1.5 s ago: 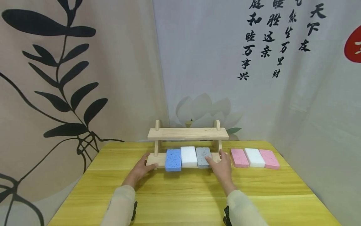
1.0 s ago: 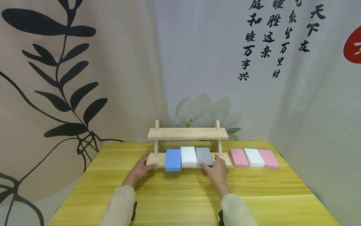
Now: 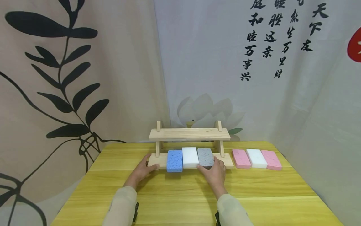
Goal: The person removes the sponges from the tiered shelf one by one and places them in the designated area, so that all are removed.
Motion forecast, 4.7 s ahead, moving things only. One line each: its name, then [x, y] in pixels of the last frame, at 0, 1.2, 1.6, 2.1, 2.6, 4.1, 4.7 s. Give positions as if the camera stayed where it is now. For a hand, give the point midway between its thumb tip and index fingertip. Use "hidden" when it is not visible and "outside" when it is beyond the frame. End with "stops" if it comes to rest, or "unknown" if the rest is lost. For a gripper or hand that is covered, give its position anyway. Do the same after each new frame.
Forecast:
gray speckled sponge: [206, 158] [209, 158] [212, 157] [222, 161] [233, 159] [250, 177] [249, 178]
right hand: [203, 161] [206, 161] [211, 161] [221, 164] [232, 164] [248, 181] [248, 181]

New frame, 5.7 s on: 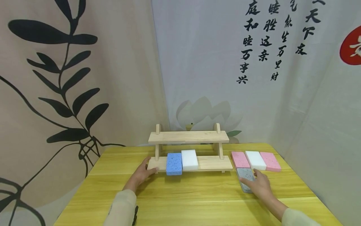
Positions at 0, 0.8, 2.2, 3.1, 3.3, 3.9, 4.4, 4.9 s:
right hand: [243, 173] [226, 167] [199, 158] [189, 160] stops

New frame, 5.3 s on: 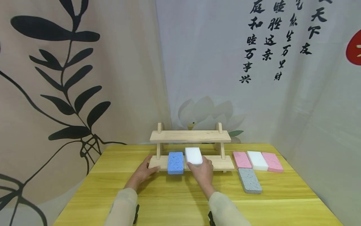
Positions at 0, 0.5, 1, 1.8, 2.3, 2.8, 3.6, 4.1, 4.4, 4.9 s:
white sponge: [193, 156] [195, 156] [199, 157] [206, 159] [211, 161] [221, 162] [246, 166] [257, 169] [265, 173] [270, 177]
right hand: [191, 161] [193, 160] [197, 161] [206, 162] [211, 163] [221, 164] [245, 169] [256, 172] [263, 175] [268, 178]

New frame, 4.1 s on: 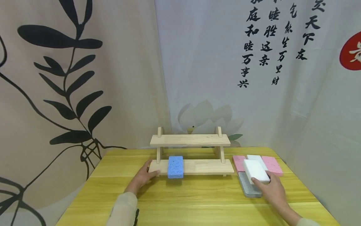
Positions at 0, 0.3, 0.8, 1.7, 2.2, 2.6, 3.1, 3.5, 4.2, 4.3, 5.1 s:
white sponge: [256, 171] [264, 175] [269, 179] [267, 184] stops
right hand: [256, 175] [262, 178] [268, 181] [266, 186] [268, 186] [268, 183] [262, 176] [256, 172] [238, 165] [235, 165] [210, 163]

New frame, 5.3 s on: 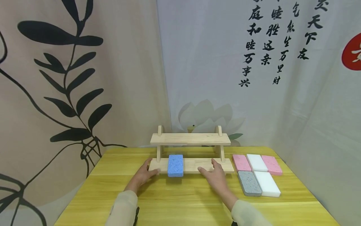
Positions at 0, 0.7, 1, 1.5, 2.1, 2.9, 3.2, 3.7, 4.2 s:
blue sponge: [175, 165] [175, 165] [175, 165] [176, 164] [175, 164] [178, 163] [180, 163] [187, 162] [195, 163]
right hand: [202, 163] [185, 167] [178, 167] [173, 168] [171, 168] [175, 167] [178, 167] [185, 166] [194, 167]

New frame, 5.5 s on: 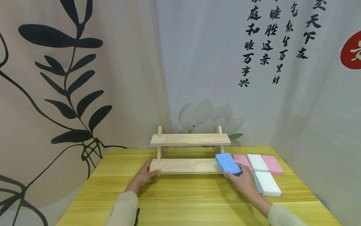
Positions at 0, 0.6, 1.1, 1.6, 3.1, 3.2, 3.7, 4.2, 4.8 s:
blue sponge: [228, 164] [239, 164] [249, 164] [260, 166] [284, 175] [285, 176] [287, 179] [286, 181] [285, 184]
right hand: [228, 167] [239, 167] [249, 167] [259, 169] [285, 177] [286, 179] [287, 181] [287, 184] [286, 185]

